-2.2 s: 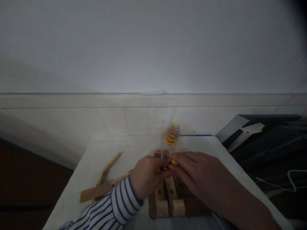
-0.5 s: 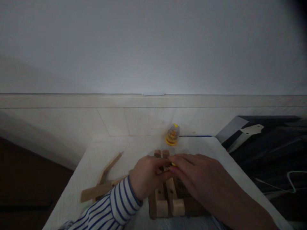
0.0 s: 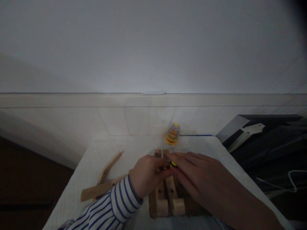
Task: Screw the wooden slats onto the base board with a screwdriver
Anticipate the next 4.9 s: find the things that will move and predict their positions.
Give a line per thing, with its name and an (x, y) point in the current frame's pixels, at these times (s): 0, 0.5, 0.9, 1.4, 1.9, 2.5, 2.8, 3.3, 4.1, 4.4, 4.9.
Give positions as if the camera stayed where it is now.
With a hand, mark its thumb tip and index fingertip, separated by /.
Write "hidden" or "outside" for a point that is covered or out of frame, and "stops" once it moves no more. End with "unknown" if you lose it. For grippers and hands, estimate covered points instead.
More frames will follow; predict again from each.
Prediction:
left hand: (173, 172)/(172, 171) (174, 172)/(173, 175) (174, 171)/(175, 177) (173, 172)/(174, 170) (172, 172)/(174, 170) (174, 172)/(173, 170) (173, 172)/(173, 171) (174, 172)/(173, 173) (175, 172)/(176, 171) (173, 172)/(173, 172) (173, 172)/(172, 173)
right hand: (178, 171)/(167, 157) (178, 169)/(169, 159) (176, 169)/(172, 163) (174, 170)/(173, 164) (177, 171)/(166, 159) (178, 170)/(167, 166) (176, 169)/(167, 168) (177, 168)/(169, 169) (176, 168)/(170, 165) (174, 170)/(167, 160) (178, 170)/(168, 167)

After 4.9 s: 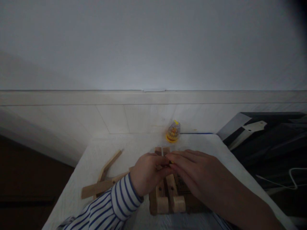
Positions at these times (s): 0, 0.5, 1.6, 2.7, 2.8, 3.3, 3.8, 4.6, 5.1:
right hand: (179, 168)/(168, 165) (176, 168)/(171, 165) (178, 169)/(168, 165) (173, 169)/(168, 158) (174, 168)/(168, 160) (174, 167)/(164, 153) (175, 166)/(164, 163) (174, 166)/(171, 165) (175, 166)/(170, 163)

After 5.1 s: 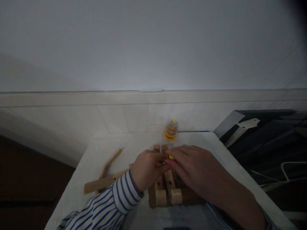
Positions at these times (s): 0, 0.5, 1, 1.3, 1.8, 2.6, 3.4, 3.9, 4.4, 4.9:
right hand: (172, 161)/(168, 159) (174, 162)/(164, 153) (173, 160)/(168, 158) (172, 161)/(172, 162) (172, 160)/(172, 160) (175, 161)/(167, 161) (175, 159)/(168, 158) (174, 163)/(164, 156) (175, 161)/(167, 159) (173, 162)/(170, 158)

